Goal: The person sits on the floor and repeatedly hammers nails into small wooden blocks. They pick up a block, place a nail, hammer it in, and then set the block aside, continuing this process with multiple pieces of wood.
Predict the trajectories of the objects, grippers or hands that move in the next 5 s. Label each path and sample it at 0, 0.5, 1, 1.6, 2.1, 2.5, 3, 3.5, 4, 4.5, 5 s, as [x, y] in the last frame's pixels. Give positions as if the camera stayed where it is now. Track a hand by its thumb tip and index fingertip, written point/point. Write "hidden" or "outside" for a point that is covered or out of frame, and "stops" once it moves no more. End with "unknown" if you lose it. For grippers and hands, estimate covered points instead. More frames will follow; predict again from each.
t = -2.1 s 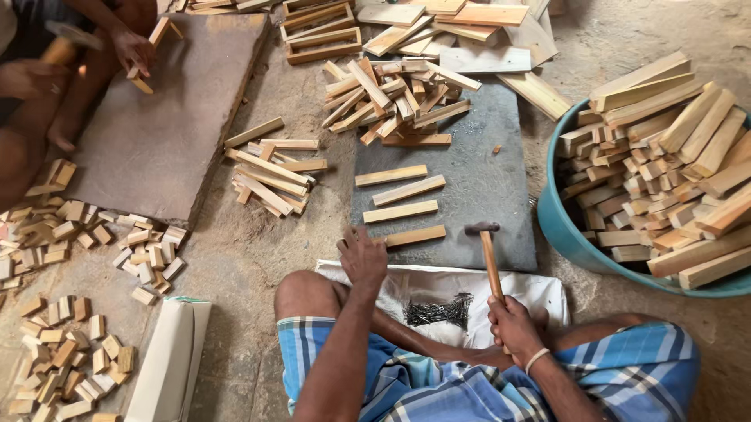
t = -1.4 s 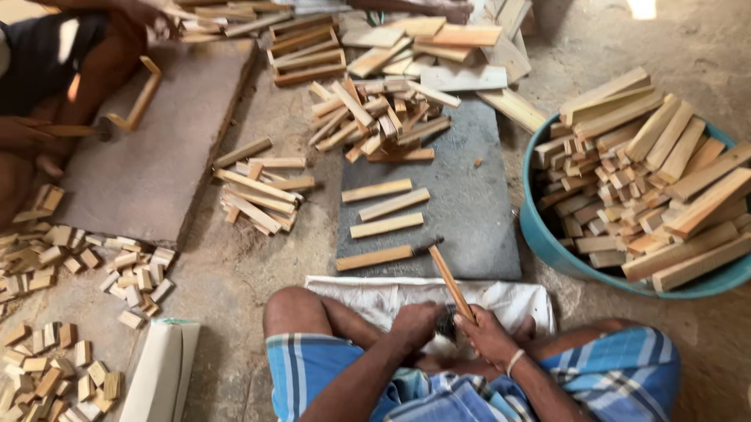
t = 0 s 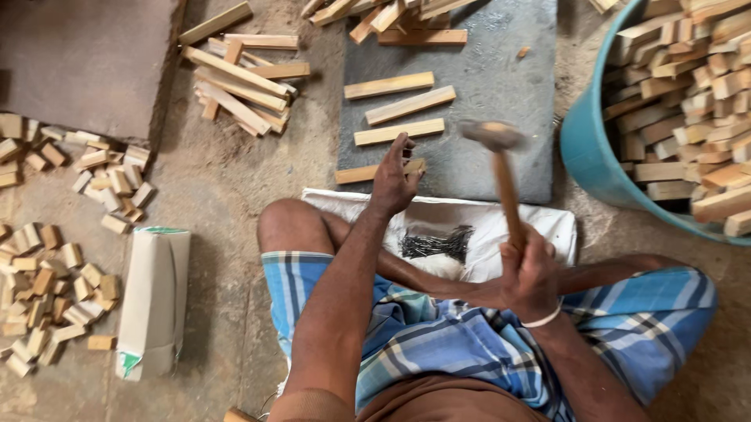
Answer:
hammer with wooden handle: [506, 188] [502, 189] [500, 196] [471, 195] [480, 191] [485, 193] [475, 186] [507, 192] [485, 191] [488, 198] [468, 202]
orange-brown wooden slat: [380, 171] [349, 167] [214, 139] stops
pale cream wooden slat: [399, 131] [399, 131] [417, 138] [391, 174] [391, 174] [379, 178] [379, 178] [379, 177] [382, 170] [399, 167] [377, 167]
left hand: [417, 171]/[408, 137] [384, 156]/[394, 141] [388, 155]/[393, 147] [437, 248]/[446, 244] [438, 225]/[438, 211] [407, 161]/[406, 146] [414, 166]/[410, 154] [416, 178]/[405, 142] [414, 159]/[413, 143] [397, 187]/[393, 181] [435, 240]/[446, 233]
right hand: [499, 244]/[512, 227] [500, 241]/[499, 248] [494, 236]/[495, 248] [475, 233]/[475, 243] [479, 231]/[478, 236] [479, 231]/[482, 239] [482, 239]/[491, 237] [499, 247]/[506, 236] [481, 237]/[485, 236] [485, 237]/[489, 247] [470, 241]/[471, 247]

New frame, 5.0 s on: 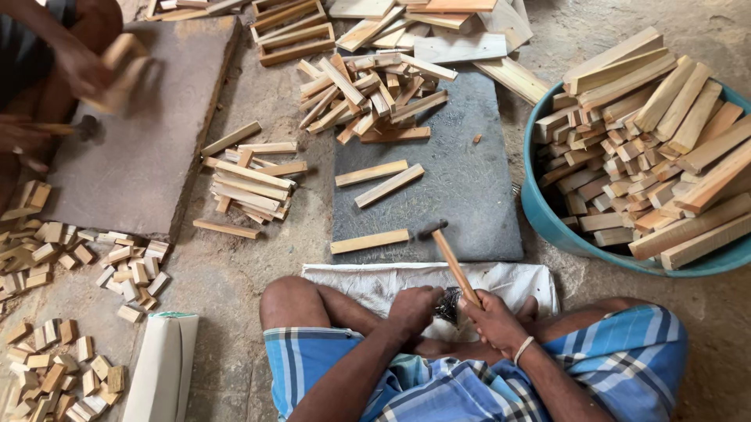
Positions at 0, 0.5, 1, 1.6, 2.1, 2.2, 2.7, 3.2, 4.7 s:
hammer with wooden handle: [454, 266] [463, 259] [464, 260] [463, 259] [463, 261] [463, 261] [446, 259] [445, 258] [476, 259]
pale cream wooden slat: [370, 241] [370, 241] [370, 241] [370, 241] [368, 242] [369, 243] [366, 243] [368, 242] [242, 215]
left hand: [429, 305]/[439, 297] [427, 302]/[435, 289] [426, 310]/[437, 304] [437, 299]/[433, 286] [401, 231]/[400, 218] [403, 232]/[401, 218] [402, 233]/[401, 222] [404, 235]/[402, 223] [378, 208]/[383, 197]
right hand: [461, 302]/[463, 309] [464, 298]/[468, 305] [463, 298]/[467, 306] [462, 298]/[466, 304] [465, 296]/[463, 302] [465, 298]/[464, 303] [467, 299]/[475, 289] [467, 299]/[479, 296] [477, 300]/[483, 310]

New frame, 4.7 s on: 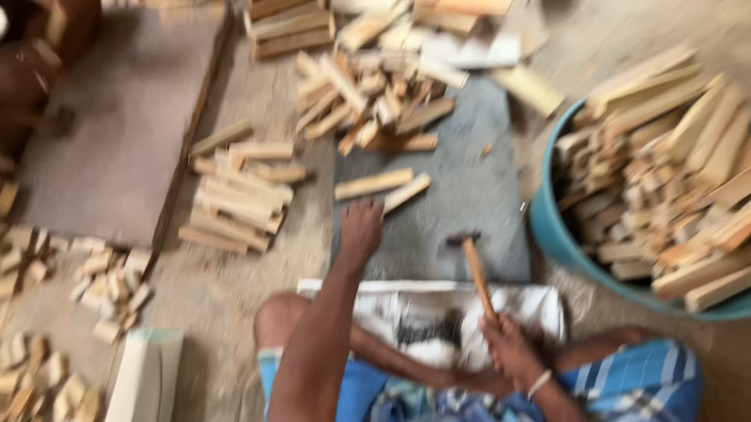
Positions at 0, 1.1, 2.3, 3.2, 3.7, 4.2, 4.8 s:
hammer with wooden handle: [479, 275] [454, 282] [466, 272] [462, 273] stops
whitish wooden slat: [397, 197] [371, 253] [380, 246] [375, 249] stops
left hand: [378, 218]/[383, 207] [430, 320]/[439, 311] [380, 254]/[383, 242] [441, 316]/[442, 302] [400, 246]/[401, 232] [409, 245]/[408, 228] [410, 247]/[410, 231]
right hand: [479, 320]/[485, 329] [464, 321]/[467, 327] [464, 311]/[472, 320] [465, 314]/[467, 320] [469, 315]/[464, 318] [467, 316]/[471, 326] [480, 324]/[491, 316]

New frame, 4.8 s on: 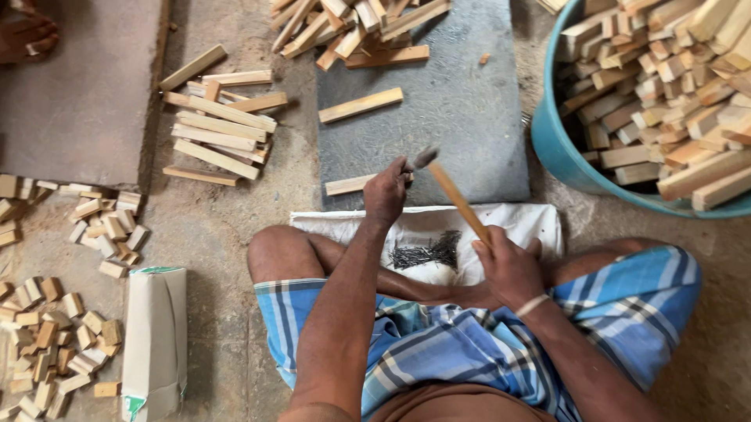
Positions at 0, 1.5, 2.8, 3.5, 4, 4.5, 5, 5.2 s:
hammer with wooden handle: [456, 199] [467, 210] [455, 193] [440, 201] [476, 197] [474, 194] [480, 202] [460, 200]
whitish wooden slat: [367, 183] [379, 186] [361, 185] [362, 186] [207, 93] stops
yellowish wooden slat: [361, 104] [361, 104] [361, 104] [361, 104] [361, 104] [382, 121] [374, 182] [374, 182]
left hand: [405, 174]/[404, 156] [427, 254]/[435, 244] [400, 177]/[397, 164] [397, 183]/[392, 160] [324, 129]/[314, 109] [367, 140]/[378, 147] [404, 211]/[411, 201] [441, 254]/[446, 249]
right hand: [475, 244]/[487, 236] [471, 251]/[475, 261] [468, 241]/[475, 236] [467, 246]/[477, 233] [477, 238]/[481, 249] [475, 236]/[479, 246] [481, 240]/[484, 251] [467, 243]/[467, 248]

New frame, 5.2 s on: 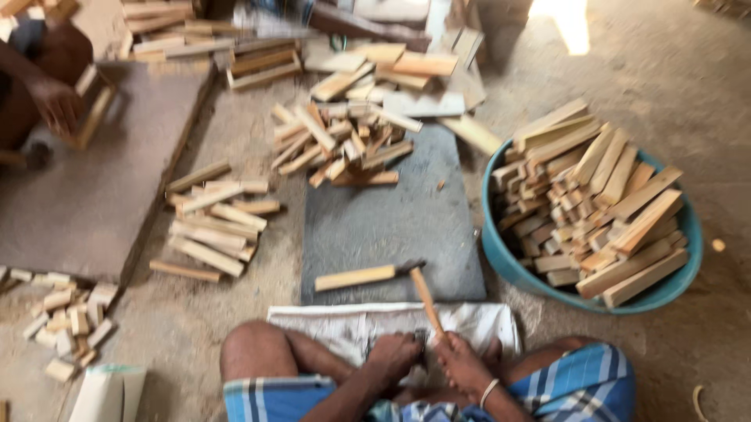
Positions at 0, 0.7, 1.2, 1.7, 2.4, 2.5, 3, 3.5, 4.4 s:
hammer with wooden handle: [427, 300] [435, 297] [434, 298] [435, 299] [431, 292] [427, 288] [449, 291] [442, 300] [424, 306]
left hand: [412, 355]/[416, 349] [396, 344]/[401, 335] [404, 353]/[412, 349] [379, 305]/[380, 292] [379, 272]/[377, 258] [379, 272]/[378, 259] [371, 272]/[372, 254] [376, 266]/[375, 251] [401, 353]/[407, 345]
right hand: [436, 342]/[436, 347] [433, 332]/[436, 340] [430, 334]/[433, 342] [434, 337]/[436, 343] [436, 332]/[442, 341] [438, 337]/[446, 335] [452, 343]/[462, 329] [448, 344]/[450, 340] [428, 344]/[430, 348]

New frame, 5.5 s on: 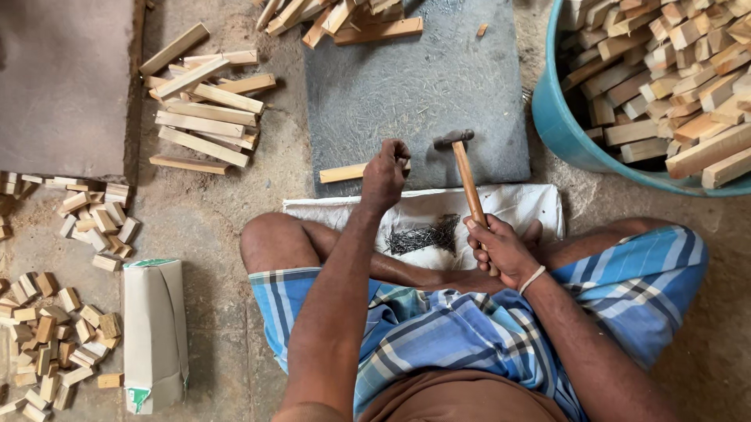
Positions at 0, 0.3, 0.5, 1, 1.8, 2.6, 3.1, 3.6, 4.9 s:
hammer with wooden handle: [469, 185] [462, 181] [454, 183] [551, 203] [476, 223] [476, 223] [476, 223] [476, 223] [497, 215]
yellowish wooden slat: [364, 170] [364, 171] [365, 170] [366, 170] hidden hidden hidden [233, 56] [233, 56]
bunch of wooden slats: [713, 147] [713, 147] [713, 147] [713, 147] [713, 147] [744, 81] outside outside [380, 101]
left hand: [404, 157]/[401, 150] [404, 157]/[402, 152] [404, 158]/[401, 152] [390, 158]/[393, 136] [276, 156]/[269, 134] [364, 168]/[346, 136] [358, 177]/[342, 148] [357, 178]/[341, 152] [391, 150]/[392, 131]
right hand: [469, 224]/[466, 228] [467, 224]/[472, 230] [471, 234]/[482, 226] [510, 246]/[516, 233] [672, 161]/outside [703, 84]/[712, 84] [702, 90]/outside [696, 115]/outside [496, 247]/[505, 220]

